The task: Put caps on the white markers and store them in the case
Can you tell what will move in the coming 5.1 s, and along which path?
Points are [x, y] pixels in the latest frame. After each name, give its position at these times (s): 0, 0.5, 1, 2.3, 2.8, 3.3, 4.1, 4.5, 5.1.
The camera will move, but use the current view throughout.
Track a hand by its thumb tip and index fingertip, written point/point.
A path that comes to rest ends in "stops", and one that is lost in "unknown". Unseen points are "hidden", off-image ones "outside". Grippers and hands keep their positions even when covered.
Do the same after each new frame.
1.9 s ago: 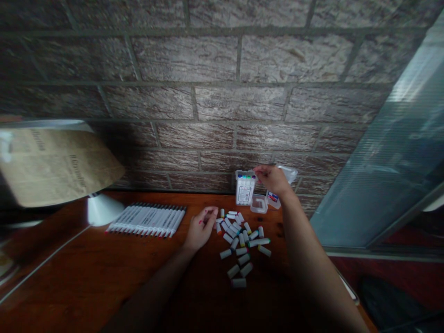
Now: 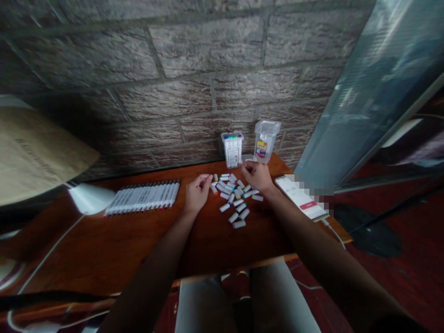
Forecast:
right hand: [240, 167]/[243, 175] [235, 179]/[232, 180] [234, 180]/[232, 180] [235, 178]/[234, 176] [237, 178]/[231, 173] [233, 178]/[232, 176] [232, 179]/[230, 180] stops

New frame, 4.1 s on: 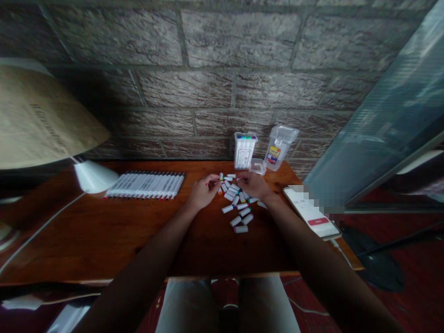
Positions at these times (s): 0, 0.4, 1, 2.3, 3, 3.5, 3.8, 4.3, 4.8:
right hand: [238, 181]/[235, 182] [240, 184]/[236, 182] [239, 184]/[237, 181] [246, 183]/[245, 178] [262, 190]/[261, 188] [247, 182]/[245, 175] [245, 187]/[241, 177] [246, 182]/[245, 177] [241, 213]/[236, 212]

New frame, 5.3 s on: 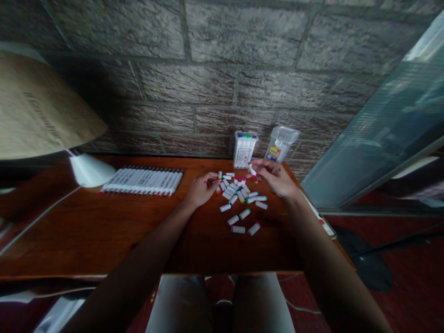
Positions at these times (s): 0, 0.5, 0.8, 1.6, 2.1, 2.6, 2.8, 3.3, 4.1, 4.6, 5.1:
white cap with pink end: [252, 171] [250, 180] [246, 183] [246, 183] [246, 183] [246, 183] [246, 183] [246, 183] hidden hidden hidden
white cap with pink end: [254, 228] [254, 228] [254, 228] [253, 230] [248, 221] [257, 176] [256, 178] [251, 184] stops
white cap with pale pink end: [238, 229] [238, 229] [238, 229] [238, 229] [238, 229] [238, 229] [238, 229] [238, 229] [238, 230] [256, 181] [254, 185]
right hand: [254, 167]/[248, 166] [249, 184]/[247, 179] [249, 183]/[248, 175] [254, 237]/[243, 219] [248, 227]/[243, 218] [254, 179]/[258, 177] [255, 182]/[255, 179] [252, 187]/[250, 178] [239, 239]/[239, 235] [257, 185]/[258, 183] [254, 190]/[252, 189]

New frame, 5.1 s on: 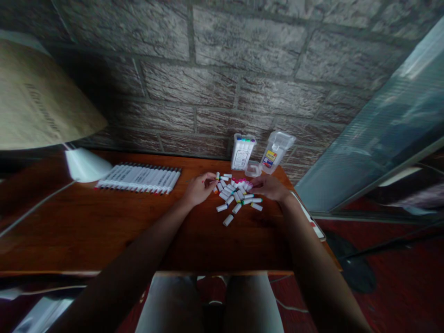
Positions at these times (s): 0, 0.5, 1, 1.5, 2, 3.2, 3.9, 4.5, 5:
left hand: [217, 182]/[218, 179] [217, 182]/[217, 180] [218, 182]/[218, 180] [218, 182]/[218, 179] [232, 231]/[234, 184] [231, 196]/[230, 172] [226, 186]/[217, 198] [215, 179]/[213, 182] [206, 184]/[200, 175]
right hand: [249, 192]/[248, 191] [253, 189]/[250, 187] [234, 182]/[232, 175] [237, 179]/[233, 179] [237, 179]/[235, 182] [246, 177]/[245, 177] [242, 180]/[241, 182] stops

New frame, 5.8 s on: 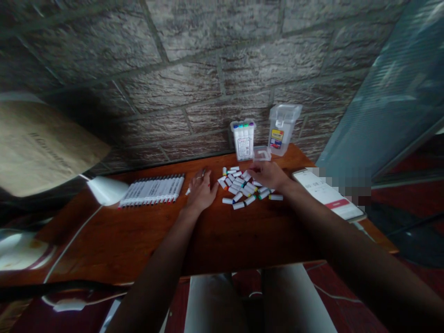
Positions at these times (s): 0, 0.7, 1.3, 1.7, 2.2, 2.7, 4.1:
white marker with orange tip: [190, 189] [204, 180] [223, 179] [232, 182] [245, 190] [251, 184] [243, 195]
left hand: [216, 181]/[211, 170] [205, 180]/[206, 179] [221, 169]/[221, 170] [229, 175]/[229, 177] [227, 172]/[223, 184] [227, 175]/[221, 188] [228, 175]/[222, 190]
right hand: [249, 170]/[249, 174] [250, 171]/[249, 173] [236, 165]/[234, 169] [230, 176]/[230, 175] [228, 177]/[240, 184] [233, 167]/[241, 175] [224, 178]/[237, 191]

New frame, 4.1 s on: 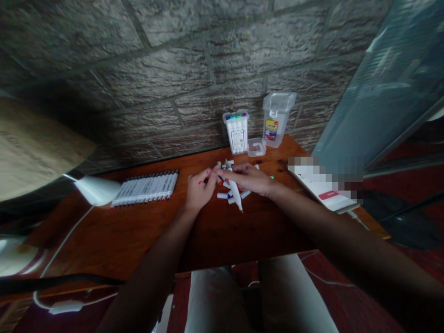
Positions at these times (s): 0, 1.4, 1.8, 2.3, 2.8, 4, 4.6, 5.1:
white marker with orange tip: [235, 191] [245, 174] [242, 175] [241, 177] [246, 173] [242, 174] [240, 168] [231, 158]
left hand: [221, 172]/[216, 187] [219, 177]/[220, 174] [221, 183]/[224, 179] [225, 181]/[226, 181] [221, 178]/[221, 177] [220, 185]/[217, 179] [221, 186]/[221, 182] [220, 179]/[218, 177]
right hand: [217, 175]/[231, 187] [231, 151]/[238, 167] [229, 153]/[237, 169] [229, 155]/[236, 170] [233, 151]/[239, 164] [227, 158]/[230, 165] [235, 149]/[228, 157] [228, 159]/[232, 154]

